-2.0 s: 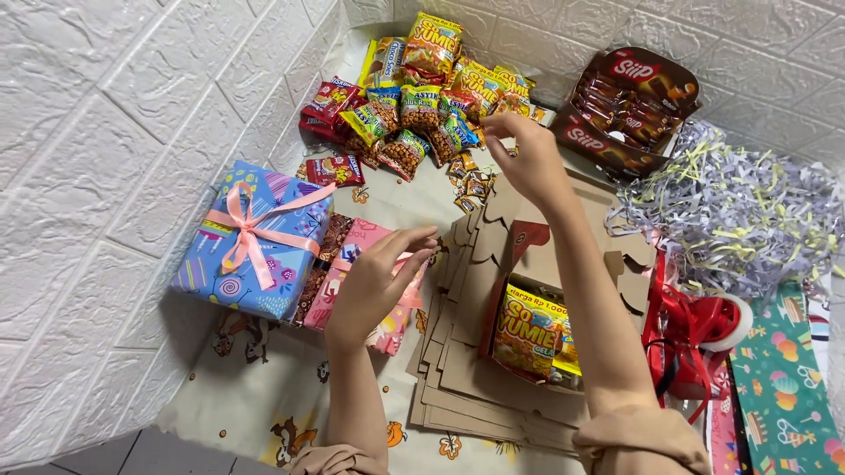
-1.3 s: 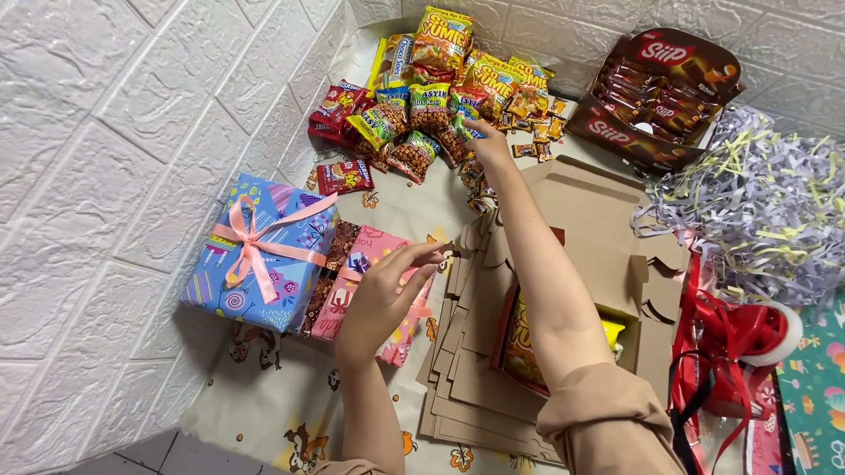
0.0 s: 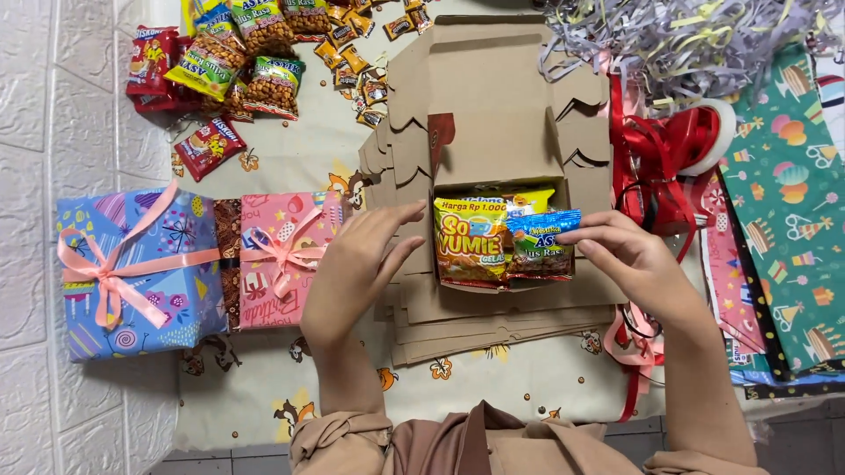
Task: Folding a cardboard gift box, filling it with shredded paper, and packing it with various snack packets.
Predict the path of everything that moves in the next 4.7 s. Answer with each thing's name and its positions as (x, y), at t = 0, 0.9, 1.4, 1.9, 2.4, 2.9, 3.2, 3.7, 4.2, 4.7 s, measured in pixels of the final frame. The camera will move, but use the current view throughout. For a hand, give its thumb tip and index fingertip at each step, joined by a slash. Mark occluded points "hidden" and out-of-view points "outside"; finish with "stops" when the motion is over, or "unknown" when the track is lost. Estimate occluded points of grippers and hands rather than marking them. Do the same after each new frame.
brown Siip snack bar: hidden hidden hidden outside outside (558, 156) (544, 192) (496, 202) (476, 205) (482, 195)
left hand: (419, 243)/(419, 205) (431, 239)/(439, 211) (425, 243)/(434, 215) (413, 242)/(417, 216) (423, 242)/(429, 216) (462, 222)/(454, 193) (466, 225)/(458, 200) (463, 245)/(447, 206) (467, 248)/(469, 197) (507, 241)/(504, 203)
right hand: (584, 247)/(562, 240) (551, 270)/(546, 232) (588, 178)/(585, 168) outside outside (618, 148)/(612, 128) (589, 179)/(581, 167) (532, 184)/(524, 179) (509, 192)/(512, 183) (505, 213)/(500, 195)

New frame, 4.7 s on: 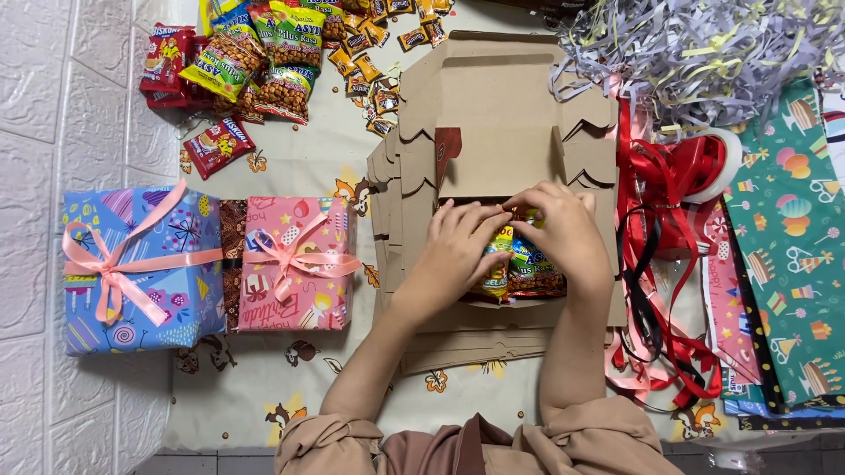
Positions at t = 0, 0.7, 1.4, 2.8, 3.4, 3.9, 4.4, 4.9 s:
red Biskuat packet: (218, 146) (218, 146) (218, 146) (595, 76) (582, 190) (563, 210) (548, 220) (549, 217)
yellow So Yumie noodle packet: (488, 264) (466, 270) (370, 270) (487, 267) (487, 246) stops
left hand: (510, 254)/(510, 215) (468, 239)/(465, 190) (454, 326)/(468, 307) (484, 241)/(490, 217) (547, 265)/(542, 244) stops
right hand: (510, 226)/(506, 207) (508, 222)/(509, 206) (278, 148)/(266, 139) (643, 76)/(677, 43) (614, 165)/(613, 155) (572, 207)/(570, 190) (557, 212)/(552, 214) (567, 221)/(559, 212)

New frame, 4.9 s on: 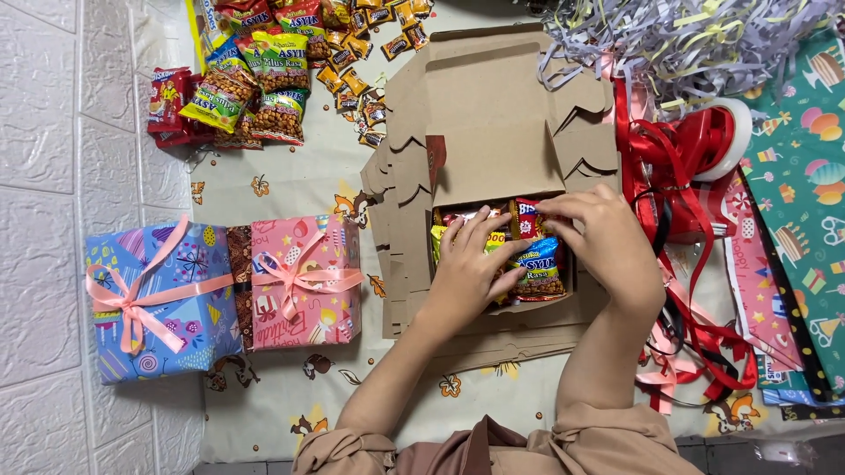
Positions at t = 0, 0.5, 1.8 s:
yellow So Yumie noodle packet: (466, 257) (457, 257) (389, 324)
left hand: (525, 270)/(525, 246) (520, 263)/(516, 233) (261, 287)/(269, 264)
right hand: (548, 222)/(539, 214) (521, 276)/(512, 215) (270, 96)/(234, 67)

